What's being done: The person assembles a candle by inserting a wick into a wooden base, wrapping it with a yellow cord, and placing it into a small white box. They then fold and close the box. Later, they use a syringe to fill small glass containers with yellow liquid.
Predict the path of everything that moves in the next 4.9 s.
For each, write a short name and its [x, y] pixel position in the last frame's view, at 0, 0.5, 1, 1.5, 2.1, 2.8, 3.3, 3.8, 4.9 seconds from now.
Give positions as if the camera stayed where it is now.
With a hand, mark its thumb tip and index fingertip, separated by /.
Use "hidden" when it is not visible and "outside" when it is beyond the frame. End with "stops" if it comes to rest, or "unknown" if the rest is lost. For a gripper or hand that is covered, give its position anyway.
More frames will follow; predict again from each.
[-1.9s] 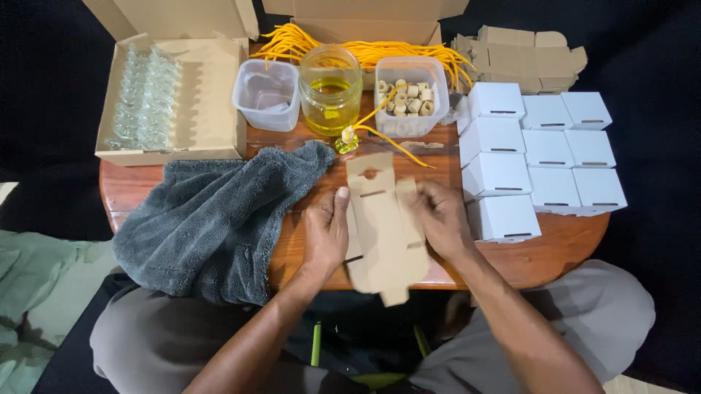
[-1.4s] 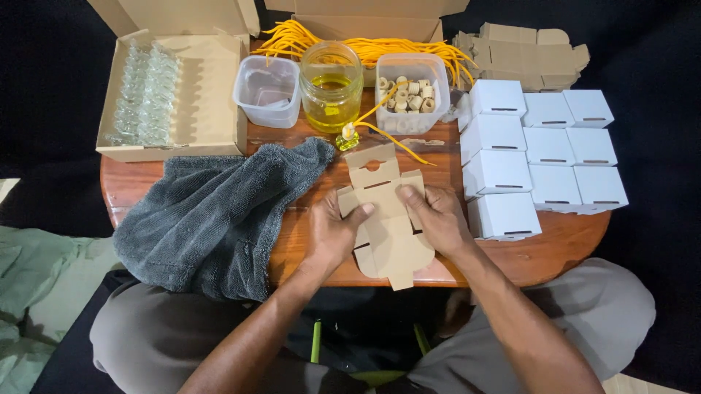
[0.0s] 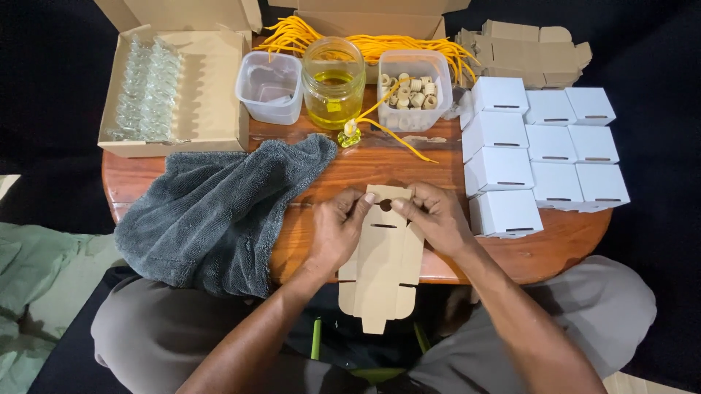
small white folding cardboard box: [381, 254] [382, 255] [387, 236] [388, 206] [386, 214] [387, 227] [387, 231] [387, 229] [383, 226]
left hand: [369, 195]/[372, 205] [355, 187]/[354, 216] [363, 192]/[356, 191] [357, 189]/[359, 169] [365, 195]/[364, 177] [370, 200]/[368, 183] [372, 199]/[372, 179] [367, 194]/[370, 176] [363, 194]/[365, 179]
right hand: [397, 202]/[404, 213] [392, 206]/[394, 211] [396, 194]/[395, 191] [406, 187]/[405, 157] [406, 189]/[399, 170] [413, 183]/[404, 160] [405, 196]/[398, 180] [425, 182]/[407, 164] [397, 242]/[394, 165]

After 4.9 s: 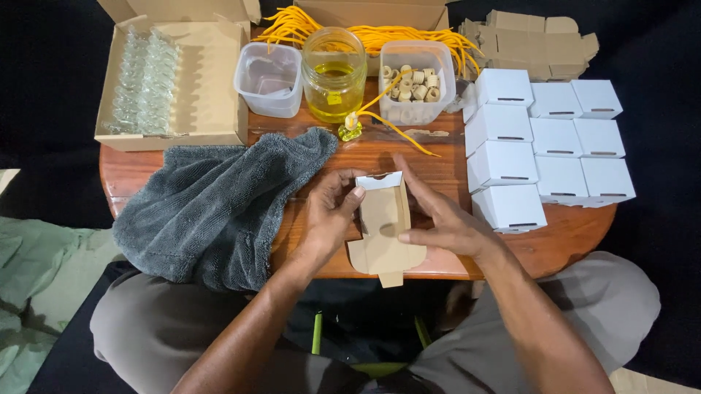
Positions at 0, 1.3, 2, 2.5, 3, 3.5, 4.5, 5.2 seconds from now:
small white folding cardboard box: [384, 222] [389, 232] [391, 221] [394, 208] [387, 209] [386, 200] [393, 200] [388, 186]
small bottle with wooden cap and yellow cord: [350, 128] [350, 128] [350, 128] [356, 122] [381, 200] [380, 200] [380, 197] [371, 198]
left hand: [364, 189]/[366, 174] [367, 189]/[364, 211] [355, 184]/[357, 200] [349, 180]/[354, 197] [366, 189]/[374, 178] [382, 203]/[377, 173] [374, 214]/[366, 168] [373, 192]/[362, 165]
right hand: [398, 238]/[396, 160] [380, 235]/[379, 177] [378, 141]/[369, 123] [369, 125]/[363, 120] [392, 201]/[381, 190] [386, 195]/[379, 180] [393, 179]/[383, 159] [385, 193]/[373, 186]

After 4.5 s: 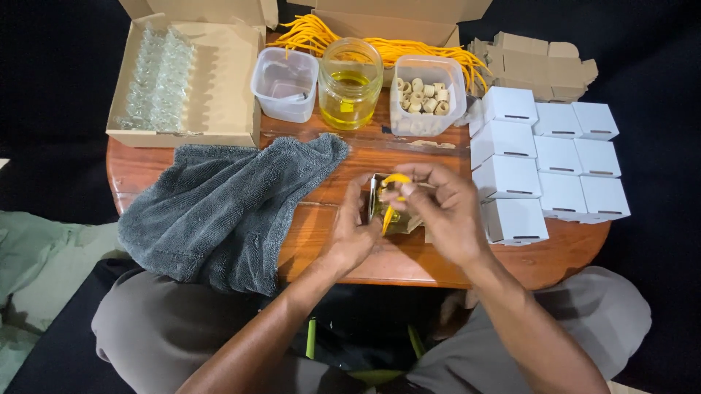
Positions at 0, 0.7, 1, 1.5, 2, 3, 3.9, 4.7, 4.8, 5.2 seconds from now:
small white folding cardboard box: [399, 208] [395, 194] [392, 198] [389, 194] [387, 192] [387, 196] [398, 195] [382, 201] stops
small bottle with wooden cap and yellow cord: [391, 205] [379, 205] [378, 210] [374, 206] [372, 203] [372, 207] [374, 208] [376, 210] stops
left hand: [380, 221]/[373, 176] [380, 199]/[369, 173] [375, 196]/[367, 177] [370, 196]/[361, 177] [370, 197]/[363, 180] [364, 192]/[353, 174] [369, 195]/[356, 175] [367, 199]/[364, 180] [371, 201]/[369, 181] [371, 202]/[369, 180]
right hand: [404, 188]/[395, 168] [394, 201]/[383, 194] [395, 211]/[383, 207] [384, 225]/[380, 223] [378, 217]/[389, 223] [412, 209]/[416, 180] [436, 180]/[448, 146] [390, 249]/[390, 166] [389, 246]/[389, 169] [386, 243]/[390, 172]

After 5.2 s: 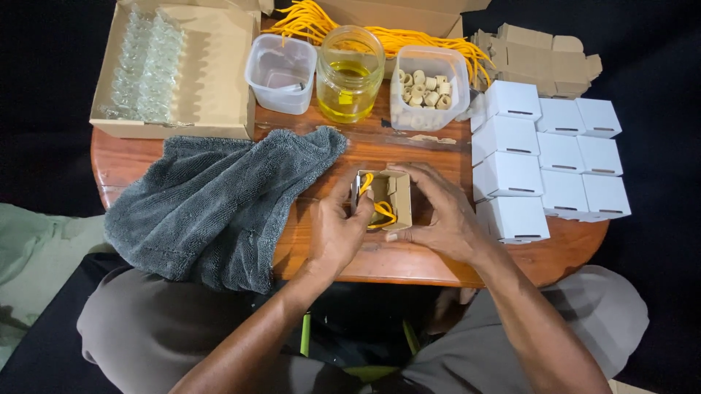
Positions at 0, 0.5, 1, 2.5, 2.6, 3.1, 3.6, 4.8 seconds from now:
small white folding cardboard box: [384, 200] [386, 201] [382, 203] [368, 214] [368, 214] [367, 215] [373, 214] [379, 209]
small bottle with wooden cap and yellow cord: [378, 209] [380, 211] [376, 189] hidden hidden hidden hidden hidden
left hand: [370, 198]/[368, 176] [369, 202]/[368, 170] [373, 202]/[372, 167] [344, 187]/[374, 187] [343, 187]/[373, 188] [341, 187]/[373, 188] [360, 189]/[379, 193] [373, 177]/[375, 184]
right hand: [385, 241]/[391, 168] [386, 236]/[393, 170] [381, 235]/[385, 172] [354, 245]/[359, 198] [352, 245]/[357, 198] [353, 244]/[356, 199] [366, 242]/[363, 197] [368, 238]/[370, 194]

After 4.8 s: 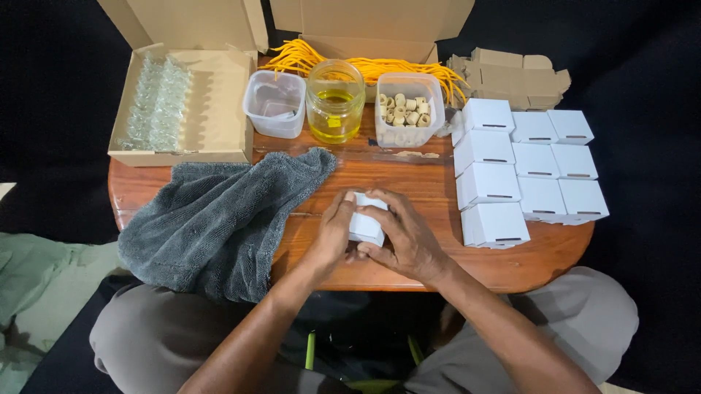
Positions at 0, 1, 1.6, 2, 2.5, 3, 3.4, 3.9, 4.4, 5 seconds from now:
left hand: [360, 191]/[365, 197] [367, 201]/[373, 199] [358, 202]/[364, 201] [378, 215]/[362, 206] [364, 214]/[352, 210] [357, 209]/[345, 206] [359, 210]/[347, 206] [354, 196]/[364, 211] [374, 206]/[365, 198] [360, 192]/[368, 223]
right hand: [358, 247]/[358, 206] [390, 188]/[370, 199] [395, 198]/[396, 172] [390, 201]/[396, 172] [385, 204]/[388, 177] [386, 207]/[375, 184] [392, 209]/[378, 186] [373, 220]/[370, 183] [385, 200]/[374, 186] [399, 190]/[379, 183]

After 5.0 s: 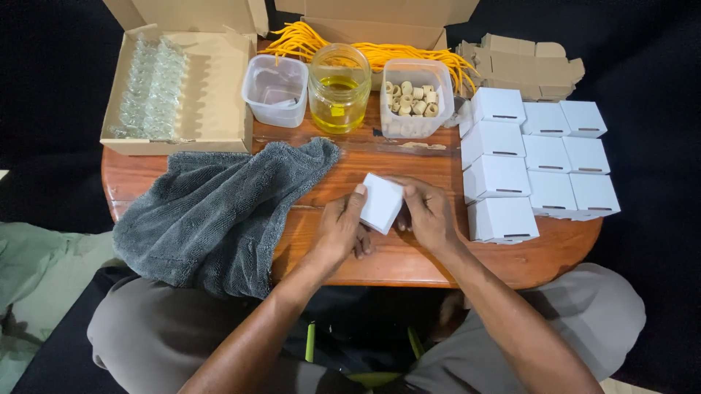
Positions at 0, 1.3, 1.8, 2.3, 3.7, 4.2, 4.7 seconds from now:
small white folding cardboard box: [380, 202] [378, 200] [374, 195] [373, 200] [542, 234] stops
left hand: [364, 185]/[372, 217] [377, 196]/[366, 194] [365, 186]/[366, 197] [351, 182]/[362, 209] [366, 218]/[380, 201] [368, 218]/[382, 204] [383, 204]/[382, 197]
right hand: [405, 184]/[384, 176] [397, 181]/[387, 170] [375, 209]/[384, 163] [362, 229]/[373, 178] [520, 252]/[569, 225] [522, 252]/[567, 228] [456, 284]/[447, 271]

